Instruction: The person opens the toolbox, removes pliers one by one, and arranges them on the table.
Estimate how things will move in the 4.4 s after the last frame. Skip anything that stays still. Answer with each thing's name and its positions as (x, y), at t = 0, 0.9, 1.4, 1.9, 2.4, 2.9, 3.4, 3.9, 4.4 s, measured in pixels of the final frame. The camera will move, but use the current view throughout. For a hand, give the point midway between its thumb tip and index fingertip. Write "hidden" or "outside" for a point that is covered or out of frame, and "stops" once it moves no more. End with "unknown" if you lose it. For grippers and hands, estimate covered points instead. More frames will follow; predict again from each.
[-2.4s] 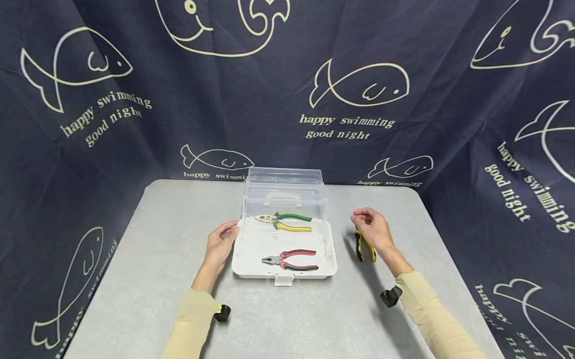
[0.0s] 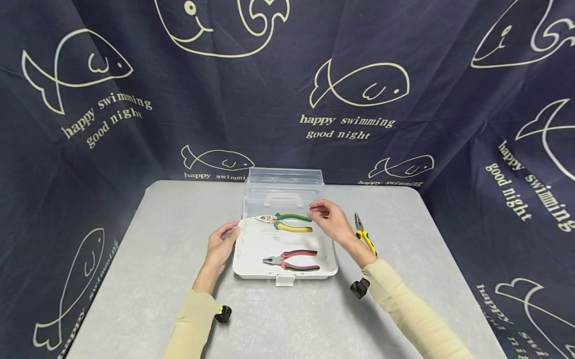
right hand: (315, 210) (303, 214) (299, 215) (295, 215) (289, 218) (285, 220) (284, 220) (282, 222) (277, 226)

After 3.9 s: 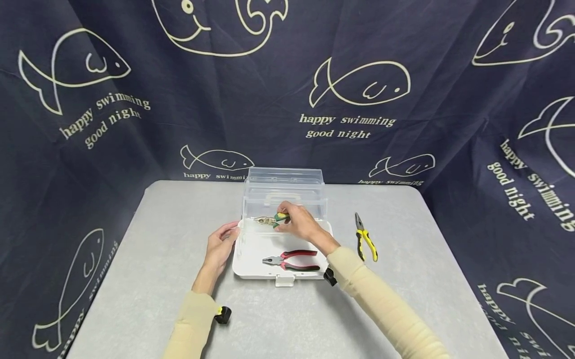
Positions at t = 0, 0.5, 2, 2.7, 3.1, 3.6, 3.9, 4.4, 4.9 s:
green and yellow pliers: (279, 220) (278, 222) (288, 214) (304, 208) (312, 204) (322, 203) (330, 204) (340, 208) (351, 210)
right hand: (282, 223) (277, 227) (287, 218) (304, 207) (312, 202) (323, 199) (332, 202) (344, 204) (354, 207)

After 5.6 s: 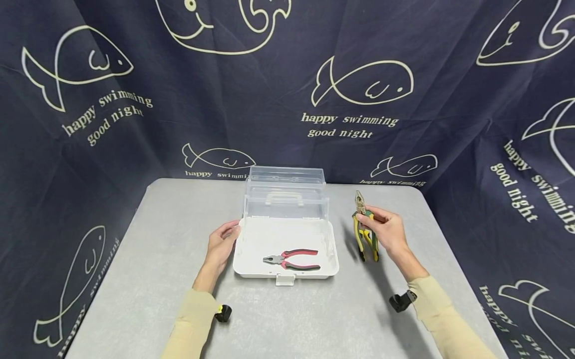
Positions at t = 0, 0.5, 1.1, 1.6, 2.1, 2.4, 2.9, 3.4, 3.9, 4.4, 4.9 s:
green and yellow pliers: (363, 215) (370, 219) (377, 222) (383, 223) (388, 225) (389, 228) (390, 229) (387, 231) stops
right hand: (367, 212) (373, 216) (382, 218) (385, 220) (392, 221) (393, 222) (392, 225) (391, 226) (389, 229) (389, 230) (393, 232)

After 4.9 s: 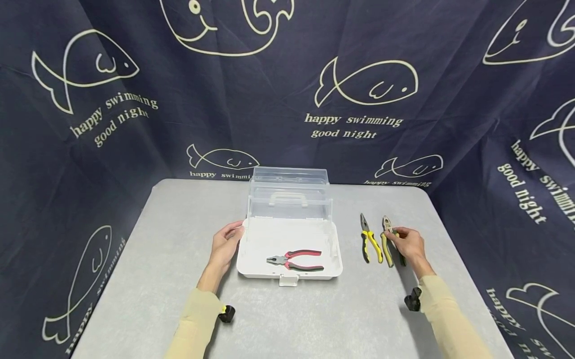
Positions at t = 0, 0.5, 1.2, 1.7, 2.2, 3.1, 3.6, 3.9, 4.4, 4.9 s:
right hand: (397, 233) (399, 235) (402, 234) (392, 232) (374, 231) (342, 228) (328, 231) (321, 235) (312, 242) (305, 250)

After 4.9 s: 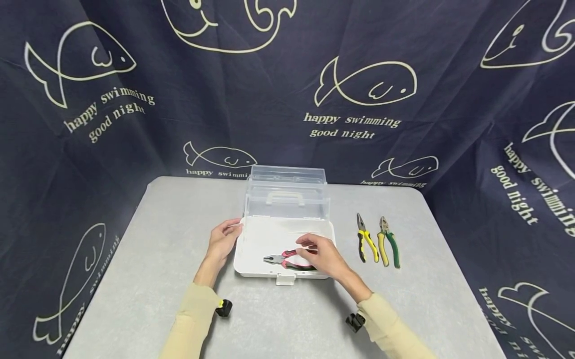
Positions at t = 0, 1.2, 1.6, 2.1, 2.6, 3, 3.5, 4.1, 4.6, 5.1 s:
right hand: (302, 249) (295, 258) (294, 259) (293, 260) stops

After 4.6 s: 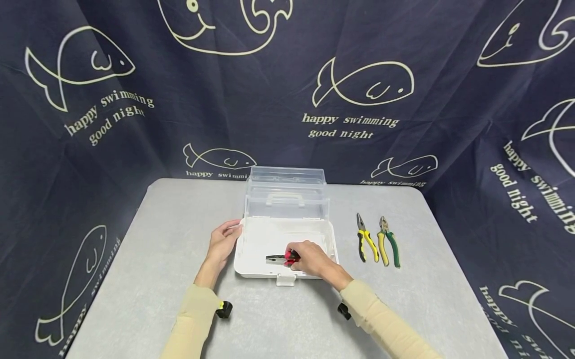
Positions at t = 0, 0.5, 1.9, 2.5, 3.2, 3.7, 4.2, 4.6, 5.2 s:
red and black pliers: (291, 258) (292, 256) (304, 244) (311, 240) (320, 233) (330, 229) (340, 226) (347, 225) (360, 226)
right hand: (295, 265) (293, 264) (305, 250) (312, 246) (322, 237) (332, 233) (343, 229) (350, 226) (362, 227)

